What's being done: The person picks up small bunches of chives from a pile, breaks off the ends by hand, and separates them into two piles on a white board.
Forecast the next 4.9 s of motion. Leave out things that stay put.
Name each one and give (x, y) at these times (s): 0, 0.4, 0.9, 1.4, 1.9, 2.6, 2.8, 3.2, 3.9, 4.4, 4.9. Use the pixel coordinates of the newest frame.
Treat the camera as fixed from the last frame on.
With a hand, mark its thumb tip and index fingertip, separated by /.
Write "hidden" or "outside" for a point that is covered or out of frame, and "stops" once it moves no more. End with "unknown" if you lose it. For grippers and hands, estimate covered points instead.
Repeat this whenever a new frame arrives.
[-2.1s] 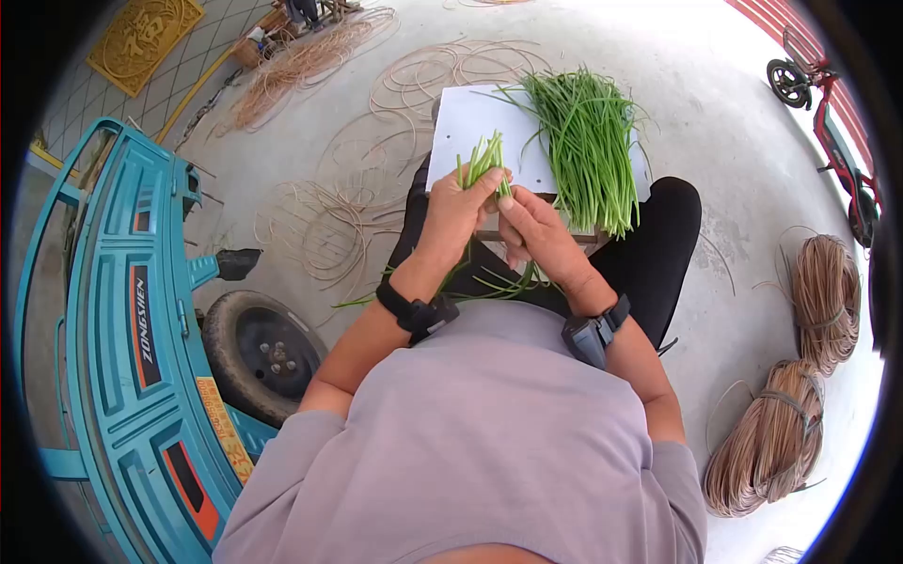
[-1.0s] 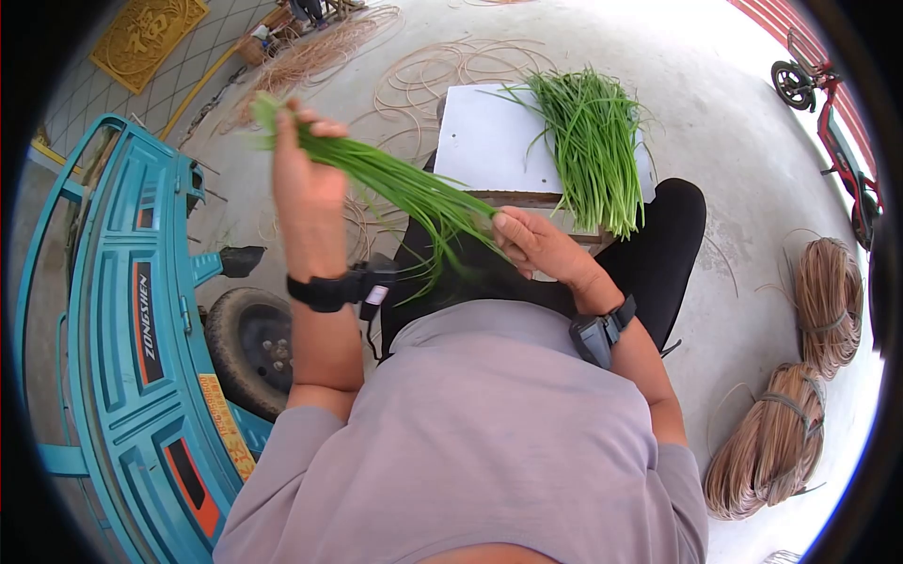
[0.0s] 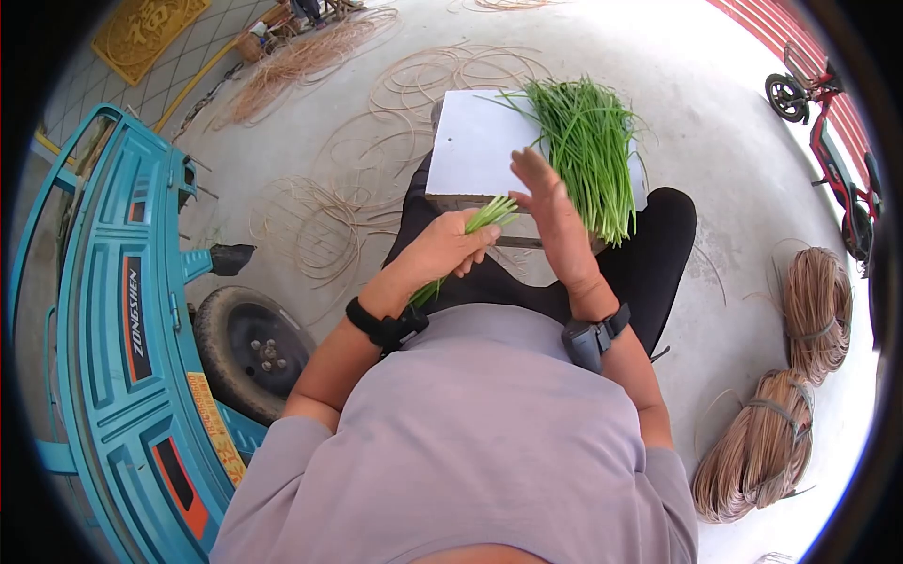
small bunch of green chives: (454, 254) (461, 251) (433, 248) (468, 250) (458, 247) (470, 259) (470, 253) (470, 243) (478, 251) (459, 242) (447, 240)
left hand: (498, 230)/(490, 243) (506, 228)/(502, 232) (490, 218)/(482, 210) (487, 248)/(477, 243) (294, 306)/(288, 292) (509, 229)/(509, 237) (506, 225)/(509, 226) (505, 206)/(505, 206) (513, 215)/(514, 213) (487, 193)/(492, 192) (481, 192)/(488, 191)
right hand: (563, 180)/(527, 153) (543, 187)/(508, 171) (495, 218)/(482, 204) (512, 202)/(502, 207) (530, 195)/(518, 200) (542, 200)/(521, 191) (528, 201)/(514, 202) (540, 191)/(528, 200) (543, 187)/(537, 196) (574, 175)/(557, 182) (630, 174)/(609, 172)

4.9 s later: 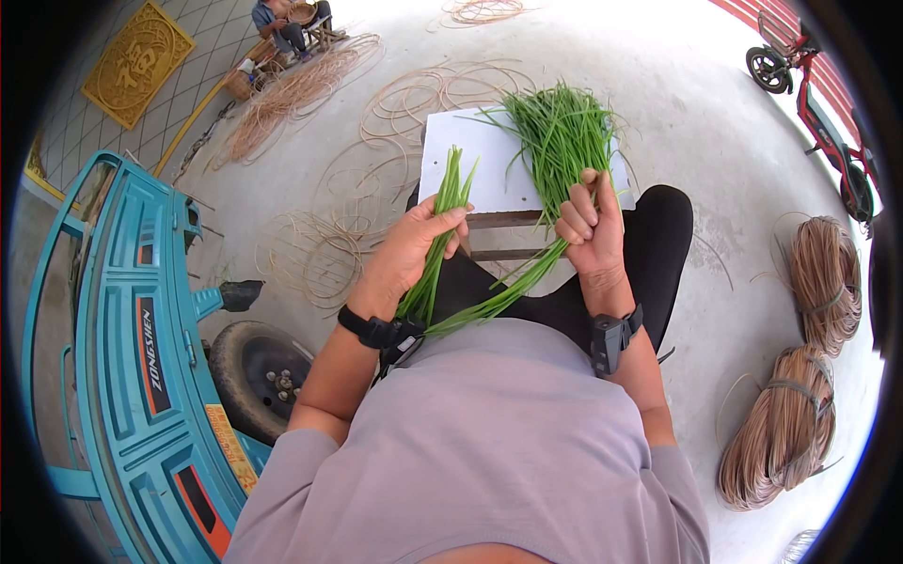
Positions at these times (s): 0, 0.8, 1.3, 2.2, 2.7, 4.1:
small bunch of green chives: (435, 261) (472, 261) (493, 268) (493, 264) (425, 300) (462, 148)
left hand: (461, 212)/(469, 210) (494, 230)/(501, 230) (518, 233)/(528, 227) (513, 227)/(524, 236) (492, 288)/(485, 288) (484, 173)/(453, 139)
right hand: (606, 175)/(584, 176) (530, 194)/(508, 202) (534, 192)/(504, 189) (539, 187)/(511, 186) (495, 267)/(484, 249) (453, 185)/(443, 193)

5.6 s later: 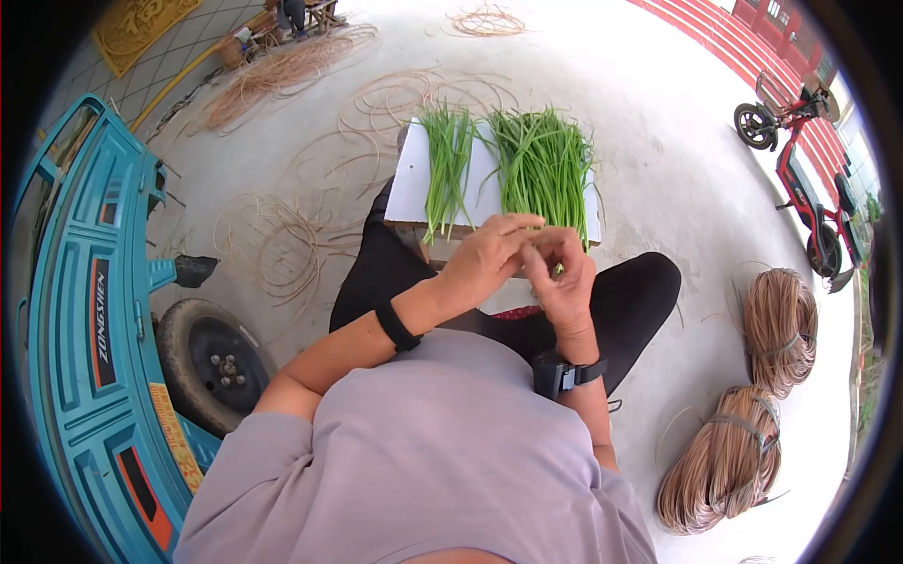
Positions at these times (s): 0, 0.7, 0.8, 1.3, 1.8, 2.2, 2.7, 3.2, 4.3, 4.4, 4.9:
small bunch of green chives: hidden (397, 165) (352, 186) (412, 221) (447, 241) (448, 244) (457, 248) (393, 188) (443, 246) stops
left hand: (522, 249)/(545, 228) (294, 126)/(336, 115) (143, 167)/(172, 139) (348, 160)/(358, 154) (536, 256)/(538, 240) (527, 249)/(531, 238) (538, 240)/(533, 229) (369, 137)/(386, 115) (502, 238)/(516, 221) (503, 238)/(510, 224) (513, 247)/(513, 236)
right hand: (529, 252)/(536, 239) (508, 233)/(509, 224) (506, 233)/(507, 225) (585, 229)/(582, 214) (610, 237)/(619, 223) (599, 232)/(600, 220) (549, 231)/(551, 231) (583, 225)/(590, 225) (523, 245)/(529, 234) (524, 244)/(530, 233) (544, 230)/(548, 228)

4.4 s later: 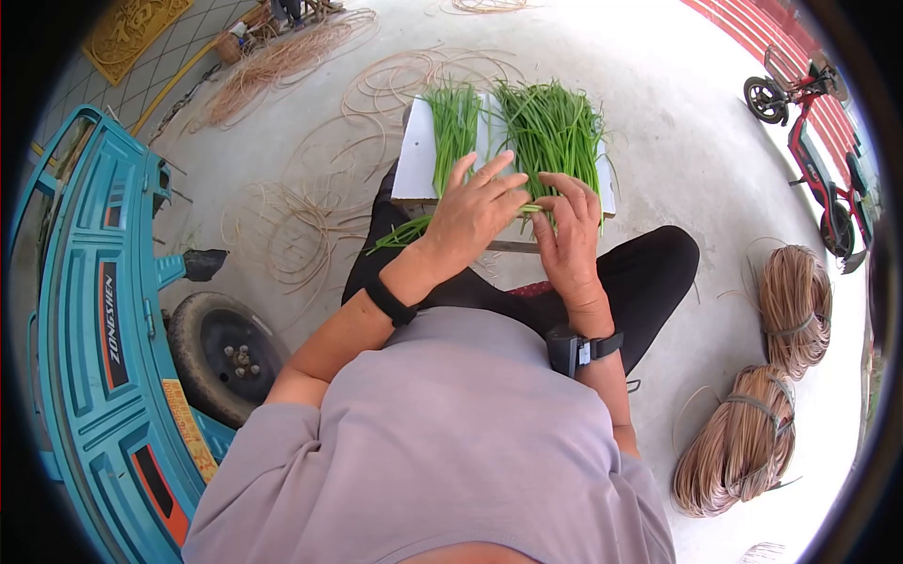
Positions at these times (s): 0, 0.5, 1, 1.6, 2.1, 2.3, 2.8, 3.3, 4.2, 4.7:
small bunch of green chives: (451, 221) (457, 225) (147, 255) (439, 202) (458, 224) (459, 224) (456, 228) (454, 231) (337, 212) (430, 237)
left hand: (515, 211)/(521, 196) (525, 220)/(524, 208) (63, 344)/(95, 288) (490, 188)/(497, 172) (530, 227)/(528, 221) (531, 227)/(525, 224) (531, 224)/(523, 220) (532, 225)/(518, 218) (310, 134)/(328, 131) (472, 181)/(484, 173)
right hand: (536, 217)/(542, 205) (556, 201)/(561, 200) (569, 210)/(586, 209) (574, 205)/(568, 218) (566, 210)/(547, 231) (564, 209)/(546, 230) (565, 217)/(550, 180) (562, 202)/(549, 197) (524, 216)/(517, 208) (524, 214)/(524, 197)

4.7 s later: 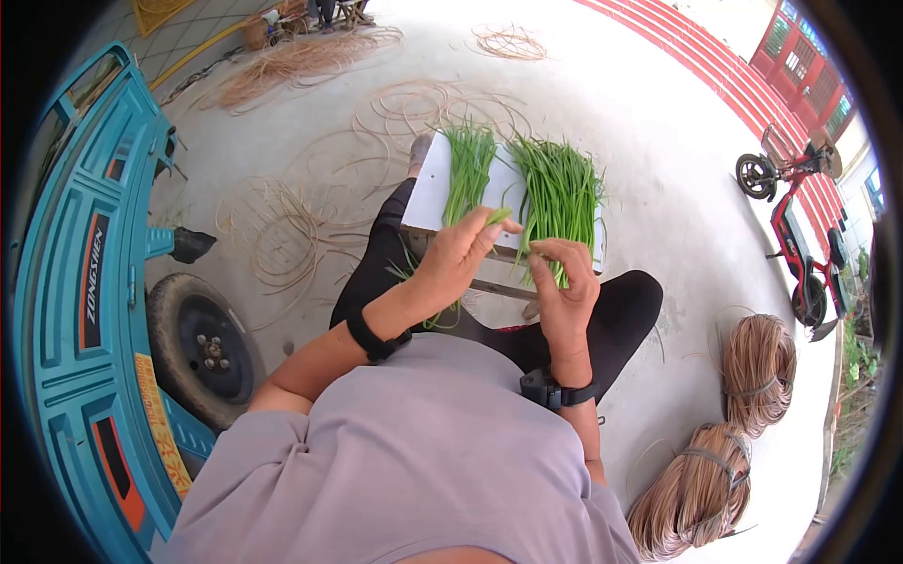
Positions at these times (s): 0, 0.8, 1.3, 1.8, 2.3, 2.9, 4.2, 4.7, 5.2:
small bunch of green chives: (449, 268) (466, 278) (150, 282) (410, 277) (424, 277) (436, 295) (470, 291) (461, 299) (438, 253)
left hand: (498, 225)/(506, 220) (507, 254)/(513, 262) (69, 356)/(71, 297) (462, 243)/(453, 257) (487, 230)/(497, 239) (501, 257)/(504, 272) (526, 258)/(523, 256) (522, 276)/(517, 270) (444, 190)/(457, 190)
right hand: (534, 261)/(539, 247) (536, 243)/(533, 246) (580, 258)/(585, 251) (552, 283)/(549, 270) (544, 269)/(549, 258) (526, 251)/(527, 255) (534, 274)/(539, 263) (538, 273)/(536, 269) (577, 262)/(584, 268)

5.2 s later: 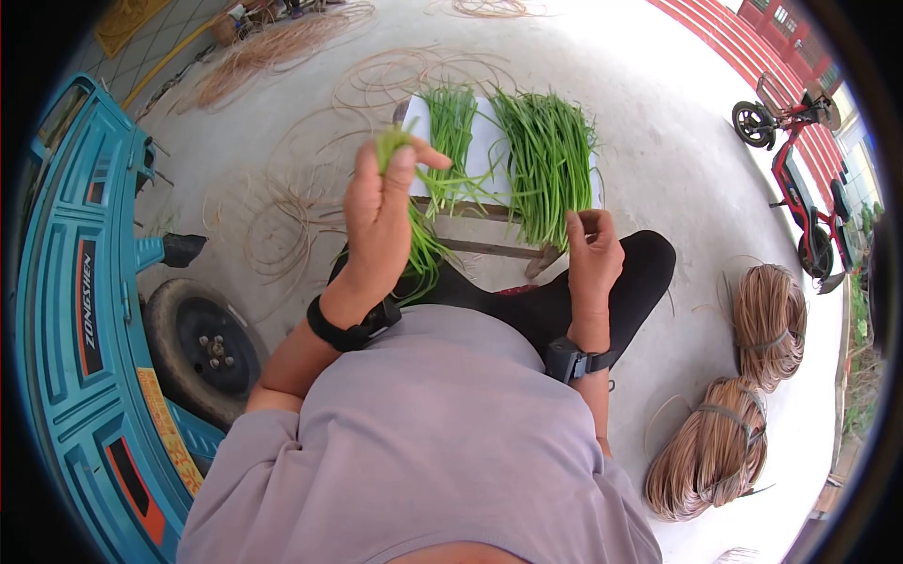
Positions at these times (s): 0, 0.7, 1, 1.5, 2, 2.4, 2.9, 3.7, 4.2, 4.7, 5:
small bunch of green chives: (409, 219) (392, 229) (416, 246) (430, 255) (429, 256) (430, 257) (429, 256) (360, 197) (318, 184) (420, 238) (431, 237)
left hand: (407, 150)/(424, 147) (437, 174)/(438, 167) (492, 215)/(494, 208) (502, 237)/(497, 241) (499, 238)/(491, 243) (500, 241)/(492, 246) (500, 239)/(494, 246) (317, 138)/(333, 127) (356, 155)/(363, 141) (503, 220)/(508, 204) (516, 225)/(512, 215)
right hand: (573, 215)/(581, 221) (580, 217)/(587, 219) (529, 238)/(532, 230) (510, 246)/(516, 241) (517, 237)/(523, 231) (520, 235)/(522, 231) (512, 238)/(514, 235) (548, 233)/(563, 220) (570, 223)/(576, 214) (528, 241)/(530, 227) (528, 238)/(532, 225)

